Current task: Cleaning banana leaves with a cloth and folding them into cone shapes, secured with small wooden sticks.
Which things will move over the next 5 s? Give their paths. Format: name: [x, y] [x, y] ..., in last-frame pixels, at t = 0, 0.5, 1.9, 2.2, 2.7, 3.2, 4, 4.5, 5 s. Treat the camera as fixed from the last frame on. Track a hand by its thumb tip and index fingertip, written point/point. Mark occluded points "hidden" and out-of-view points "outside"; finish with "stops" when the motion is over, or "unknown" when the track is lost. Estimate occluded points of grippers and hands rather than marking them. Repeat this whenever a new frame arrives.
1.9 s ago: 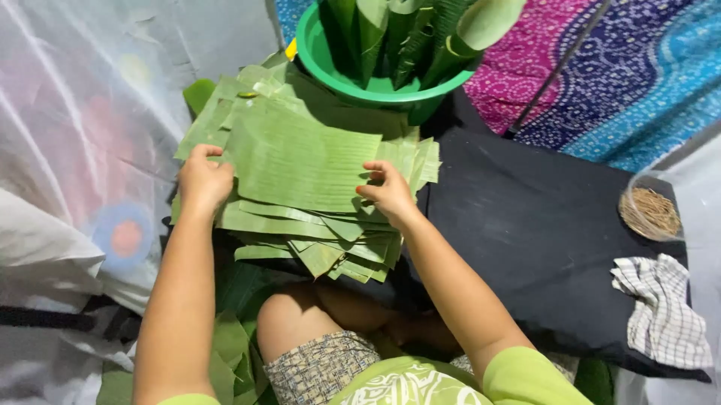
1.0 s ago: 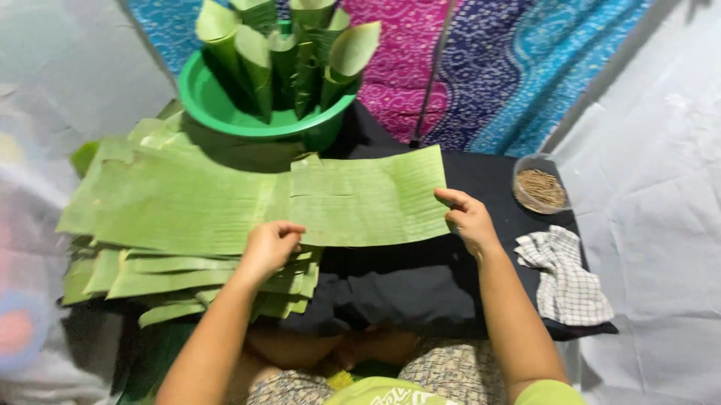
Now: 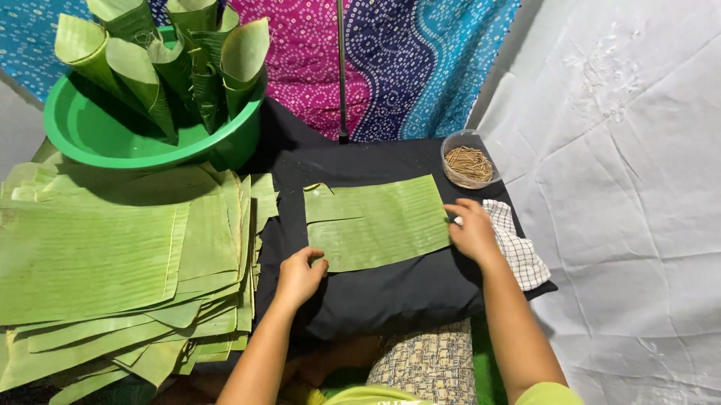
white checkered cloth: [510, 245] [500, 243] [351, 244] [394, 248] [389, 229] [366, 228] [345, 240] [364, 240] [414, 236]
left hand: [324, 265]/[322, 257] [315, 247]/[318, 241] [312, 245]/[311, 237] [309, 244]/[315, 238] [317, 241]/[308, 215] [308, 239]/[307, 219] [308, 244]/[310, 218] [313, 238]/[314, 213] [317, 241]/[313, 220]
right hand: [454, 229]/[445, 209] [484, 239]/[492, 226] [334, 259]/[321, 239] [379, 253]/[363, 232] [387, 215]/[381, 198] [344, 229]/[338, 211] [326, 258]/[325, 247] [367, 238]/[350, 232] [396, 232]/[390, 213]

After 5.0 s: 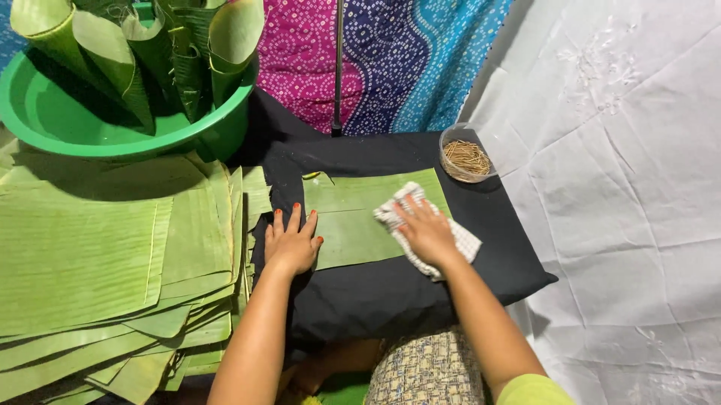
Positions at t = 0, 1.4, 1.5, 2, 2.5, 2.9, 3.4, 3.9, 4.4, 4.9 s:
white checkered cloth: [425, 230] [333, 217] [332, 215] [329, 190] [345, 153] [333, 213] [414, 194] [363, 211] [420, 180] [363, 202]
right hand: [400, 226]/[392, 207] [321, 232]/[312, 213] [320, 231]/[307, 209] [318, 199]/[303, 184] [358, 144]/[350, 130] [330, 227]/[313, 204] [396, 198]/[398, 178] [345, 225]/[339, 204] [406, 181]/[406, 168] [354, 216]/[346, 198]

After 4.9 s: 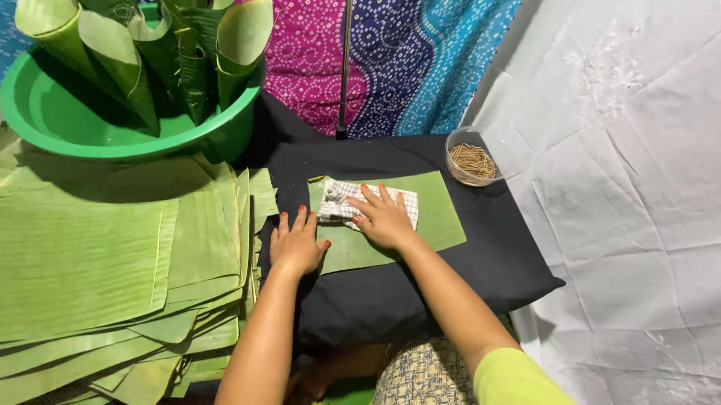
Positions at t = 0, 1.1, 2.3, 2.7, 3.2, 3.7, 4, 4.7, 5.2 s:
rectangular banana leaf with small tears: [385, 220] [385, 220] [390, 222] [389, 218] [398, 227] [402, 219] [389, 209] [383, 213] [383, 213]
white checkered cloth: [368, 207] [414, 238] [524, 240] [525, 240] [525, 240] [525, 240] [525, 240] [504, 221] [517, 220]
left hand: [328, 241]/[311, 217] [328, 244]/[314, 218] [343, 263]/[352, 258] [329, 244]/[347, 238] [314, 258]/[314, 201] [333, 247]/[330, 247] [329, 247]/[330, 243] [313, 246]/[310, 242] [317, 266]/[311, 255]
right hand: [358, 220]/[351, 202] [386, 240]/[387, 222] [477, 242]/[471, 217] [467, 249]/[452, 227] [472, 233]/[469, 229] [480, 200]/[481, 194] [444, 174]/[447, 170] [484, 225]/[495, 208] [542, 231]/[533, 212]

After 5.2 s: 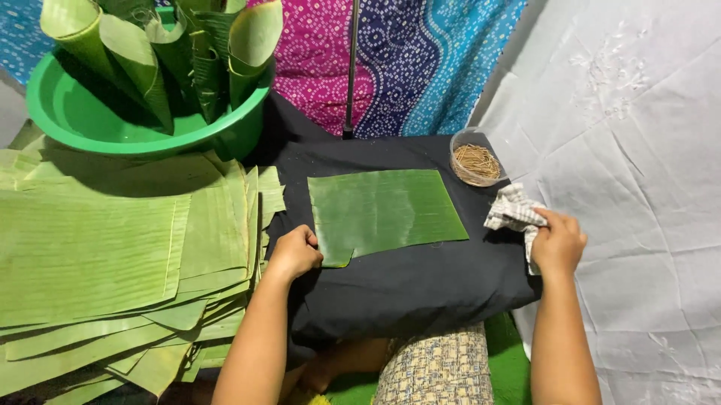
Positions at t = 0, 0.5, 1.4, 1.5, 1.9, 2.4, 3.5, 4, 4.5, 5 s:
white checkered cloth: [520, 219] [357, 236] [465, 218] [467, 218] [358, 219] [452, 198] [335, 185] [344, 200] [417, 173] [354, 211]
left hand: [320, 261]/[315, 249] [317, 252]/[312, 226] [321, 249]/[321, 223] [321, 249]/[320, 222] [321, 248]/[318, 233] [319, 247]/[318, 222] [323, 247]/[319, 224] [321, 249]/[318, 230] [320, 248]/[317, 224] [321, 251]/[315, 235]
right hand: [546, 231]/[537, 213] [361, 244]/[344, 218] [454, 221]/[436, 203] [458, 219]/[441, 203] [341, 242]/[329, 219] [454, 199]/[440, 188] [329, 190]/[315, 176] [328, 218]/[326, 197] [410, 180]/[405, 163] [333, 227]/[332, 208]

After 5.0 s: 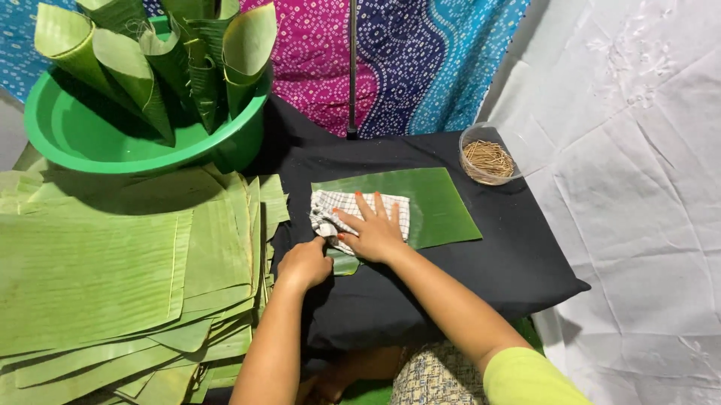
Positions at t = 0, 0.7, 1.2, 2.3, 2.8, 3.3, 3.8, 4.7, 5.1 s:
rectangular banana leaf with small tears: [394, 214] [394, 214] [394, 214] [394, 214] [391, 220] [390, 219] [389, 218] [398, 225] [407, 225]
white checkered cloth: [359, 219] [415, 201] [409, 236] [549, 254] stops
left hand: [327, 260]/[321, 243] [324, 258]/[321, 232] [326, 263]/[321, 234] [348, 287]/[323, 237] [335, 271]/[324, 237] [319, 250]/[332, 244] [316, 238]/[323, 231] [333, 252]/[322, 224] [332, 249]/[317, 209]
right hand: [339, 236]/[337, 215] [423, 207]/[415, 193] [398, 241]/[392, 221] [482, 231]/[477, 217] [487, 239]/[475, 216] [482, 244]/[470, 222] [476, 248]/[461, 218] [474, 228]/[468, 222] [491, 200]/[485, 198]

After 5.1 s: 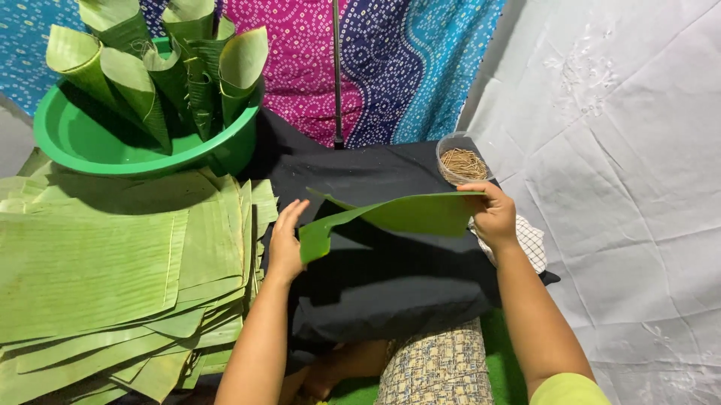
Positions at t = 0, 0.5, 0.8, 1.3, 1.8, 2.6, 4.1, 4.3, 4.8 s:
rectangular banana leaf with small tears: [389, 214] [388, 210] [383, 217] [376, 226] [373, 216] [380, 227] [367, 250] [370, 249] [383, 246]
left hand: [321, 238]/[308, 202] [315, 230]/[317, 222] [311, 239]/[313, 234] [306, 233]/[297, 221] [328, 225]/[297, 221] [346, 249]/[331, 219] [331, 257]/[325, 235] [336, 258]/[330, 235] [362, 270]/[350, 250]
right hand: [463, 190]/[458, 188] [465, 177]/[464, 170] [445, 189]/[445, 185] [421, 215]/[415, 192] [404, 223]/[409, 204] [410, 243]/[410, 229] [370, 188]/[368, 188] [371, 195]/[369, 183] [359, 192]/[358, 183]

